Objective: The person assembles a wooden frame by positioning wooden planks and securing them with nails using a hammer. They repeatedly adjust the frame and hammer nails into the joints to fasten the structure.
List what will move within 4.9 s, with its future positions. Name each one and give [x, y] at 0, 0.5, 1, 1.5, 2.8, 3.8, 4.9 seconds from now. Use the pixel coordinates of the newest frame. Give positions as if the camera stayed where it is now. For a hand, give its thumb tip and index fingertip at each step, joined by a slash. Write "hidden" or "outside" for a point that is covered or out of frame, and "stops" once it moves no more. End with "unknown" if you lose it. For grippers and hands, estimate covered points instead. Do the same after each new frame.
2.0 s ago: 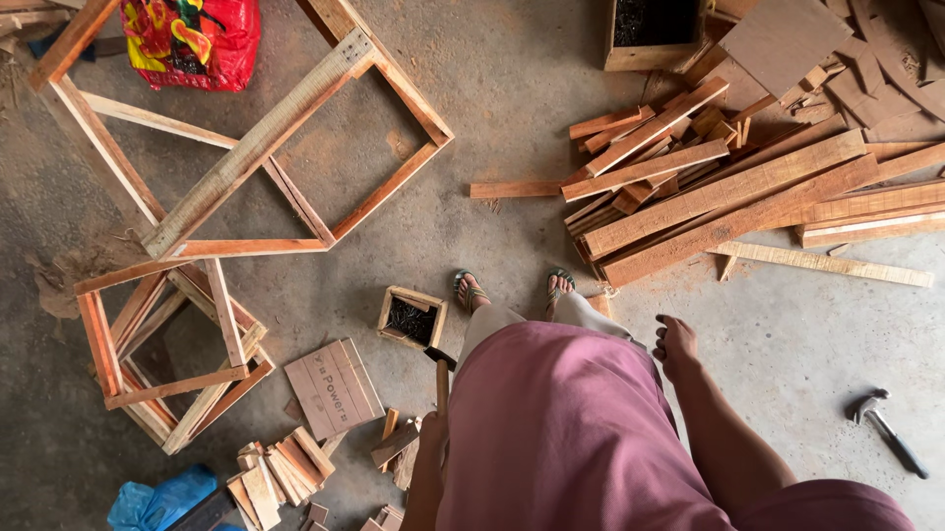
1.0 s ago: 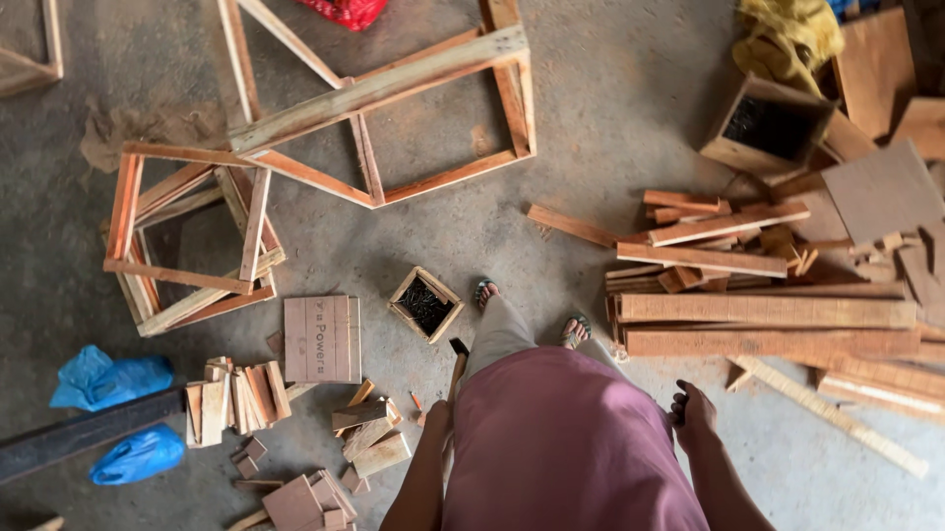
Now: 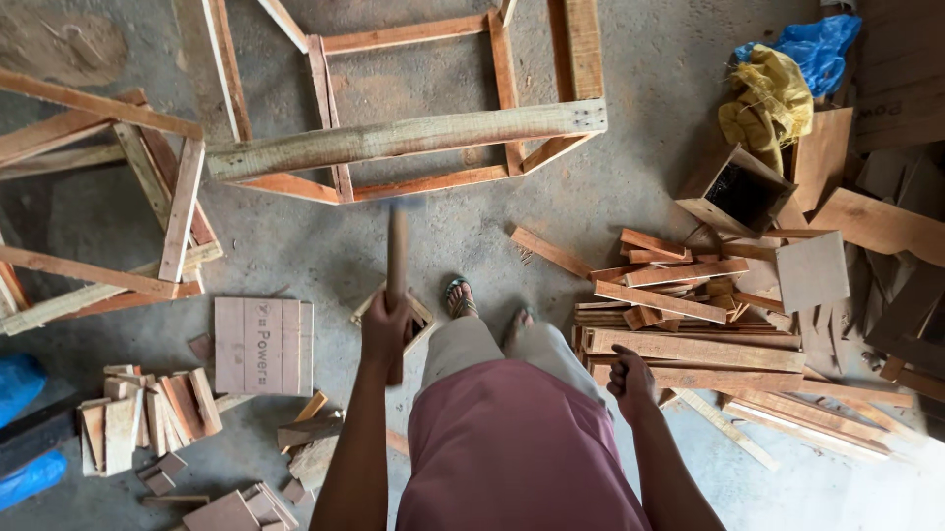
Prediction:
wooden-handled hammer: [396, 273] [375, 207] [355, 222] [224, 177] [156, 122] [262, 321] [375, 310]
large wooden frame: [406, 81] [406, 81] [406, 81] [406, 81] [383, 38] [318, 91] [262, 82]
left hand: [407, 295]/[405, 301] [410, 218]/[407, 237] [395, 244]/[392, 260] [272, 181]/[261, 198] [208, 135]/[195, 160] [294, 292]/[305, 320] [393, 269]/[418, 276]
right hand: [620, 349]/[610, 338] [632, 326]/[621, 318] [658, 222]/[646, 217] [624, 214]/[614, 211] [582, 89]/[599, 111] outside outside

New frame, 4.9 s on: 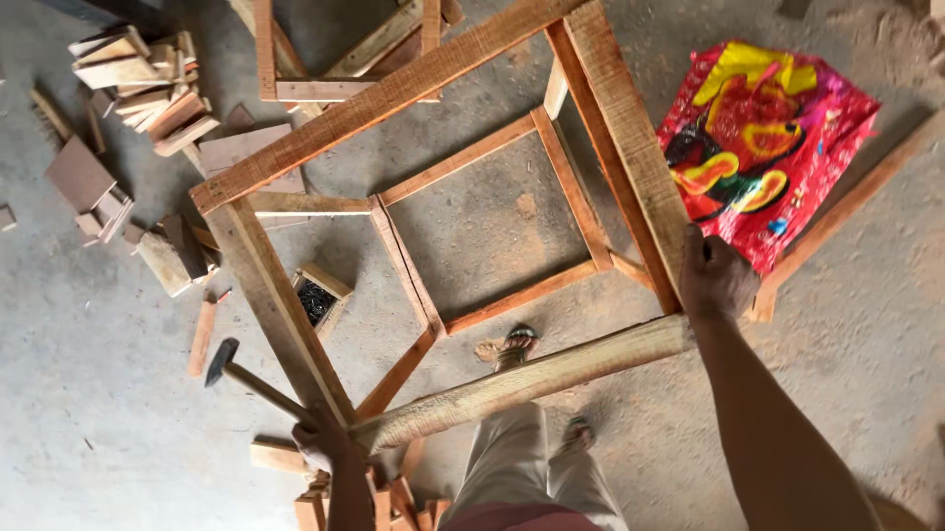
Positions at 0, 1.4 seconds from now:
wooden-handled hammer: [263, 391] [295, 367]
large wooden frame: [465, 229] [492, 297]
left hand: [310, 393]/[311, 415] [335, 413]/[300, 407]
right hand: [689, 229]/[701, 260] [724, 168]/[729, 203]

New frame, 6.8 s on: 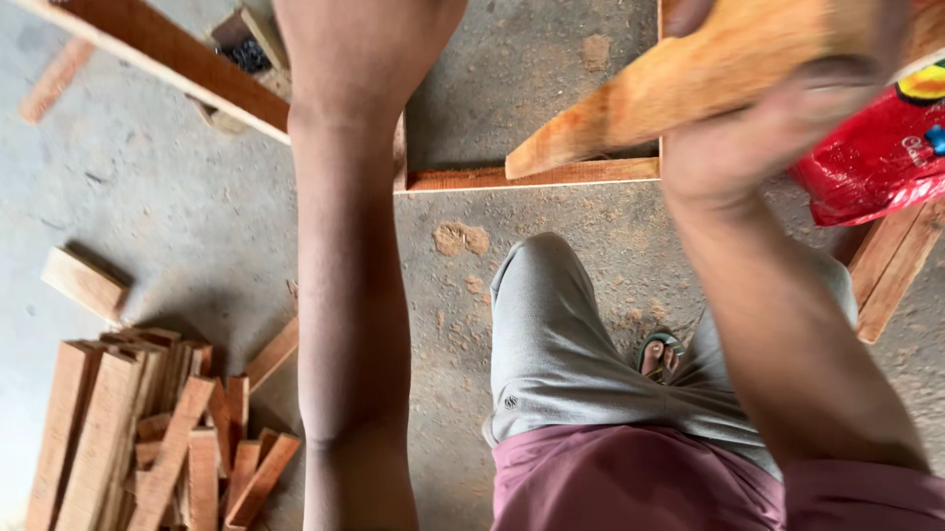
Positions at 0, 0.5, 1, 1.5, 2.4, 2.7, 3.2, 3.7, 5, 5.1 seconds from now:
large wooden frame: hidden hidden hidden outside outside outside outside outside [574, 22] outside
wooden support plank: [679, 81] [548, 87] [564, 58] [537, 56] [492, 53] [486, 60] [477, 46] [495, 61] [493, 86] [493, 87]
right hand: [834, 96]/outside [555, 106]/[556, 16] [582, 28]/outside [498, 42]/[520, 6] [445, 44]/outside [490, 72]/[508, 10] outside/[601, 29] outside/[609, 30] [499, 36]/[489, 27] outside

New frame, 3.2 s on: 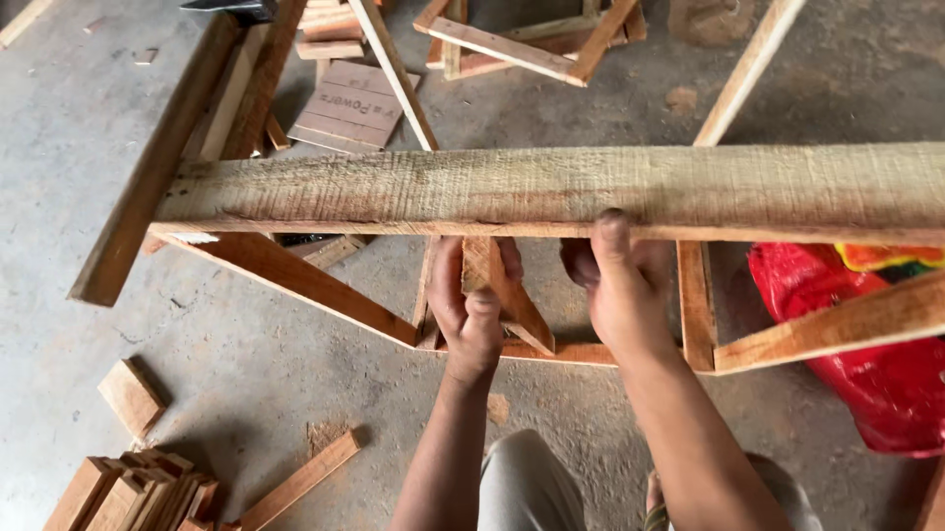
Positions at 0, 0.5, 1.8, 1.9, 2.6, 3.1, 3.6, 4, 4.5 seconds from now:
large wooden frame: [539, 192] [536, 199] [598, 259] [553, 233] [417, 210] [417, 210] [499, 287] [517, 285] [519, 275]
wooden support plank: [505, 292] [523, 293] [523, 303] [523, 304] [541, 225] [519, 285] [552, 278] stops
left hand: [487, 299]/[487, 228] [504, 246]/[509, 223] [429, 283]/[442, 275] [464, 262]/[476, 256] [553, 223]/[542, 189] [547, 339]/[538, 308] [567, 373]/[560, 331] [573, 367]/[563, 337] [572, 367]/[562, 335]
right hand: [622, 234]/[620, 277] [621, 241]/[626, 281] [526, 282]/[520, 266] [577, 245]/[568, 229] [532, 213]/[533, 184] [543, 242]/[543, 226] [587, 244]/[588, 228] [588, 244]/[596, 225] [568, 245]/[582, 220]

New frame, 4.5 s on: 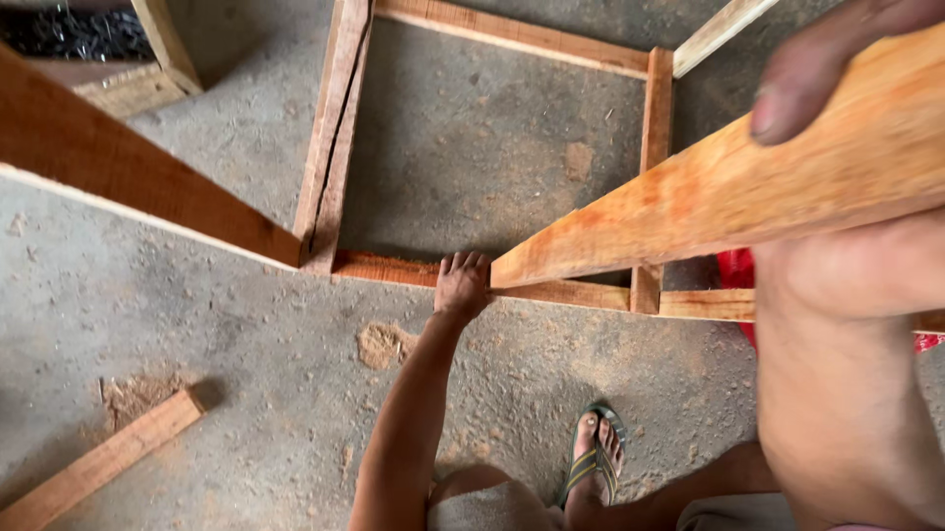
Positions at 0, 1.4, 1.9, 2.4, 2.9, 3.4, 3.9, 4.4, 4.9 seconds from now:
wooden-handled hammer: hidden outside outside [211, 324] [411, 162] [403, 163] [400, 167] [390, 166] [441, 223]
large wooden frame: [480, 177] outside stops
wooden support plank: [701, 199] [681, 188] [671, 183] [644, 161] [629, 170] [635, 163] [638, 165] [650, 164] [684, 48]
right hand: [890, 138]/[812, 87] [725, 71]/[668, 57] [679, 104]/[668, 58] [596, 186]/[634, 89] [576, 175]/[627, 82] [579, 176]/[642, 92] [579, 173]/[645, 85] [592, 170]/[667, 86] [582, 170]/[644, 70]

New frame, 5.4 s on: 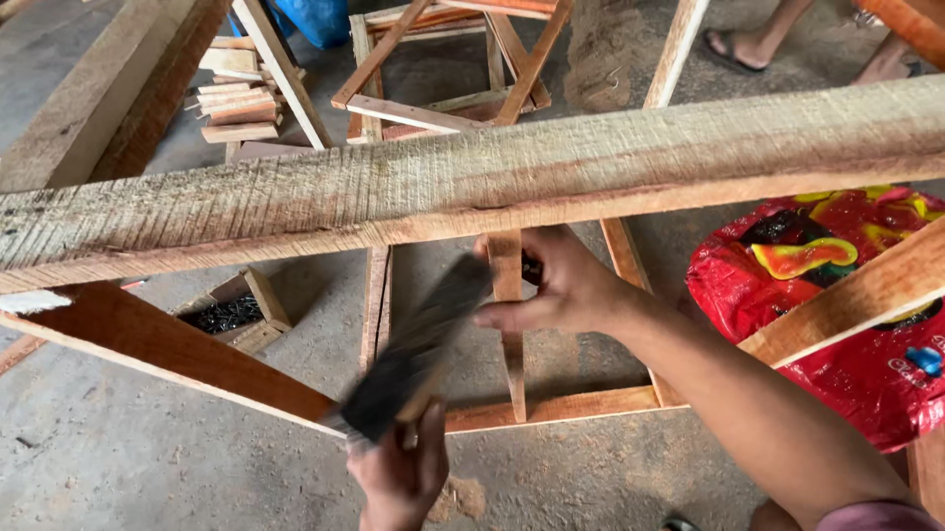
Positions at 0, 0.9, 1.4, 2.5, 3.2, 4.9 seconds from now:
wooden-handled hammer: [413, 376] [318, 438] outside hidden hidden outside
large wooden frame: [487, 192] [487, 192] [487, 192] [496, 280] [480, 287] hidden
wooden support plank: [508, 310] [509, 329] hidden [366, 420] stops
left hand: [429, 401]/[396, 378] [408, 431]/[406, 410] outside outside outside outside
right hand: [482, 327]/[471, 257] [501, 268]/[508, 243] [543, 378]/[560, 304] [462, 369]/[470, 210] [491, 358]/[496, 225] unknown

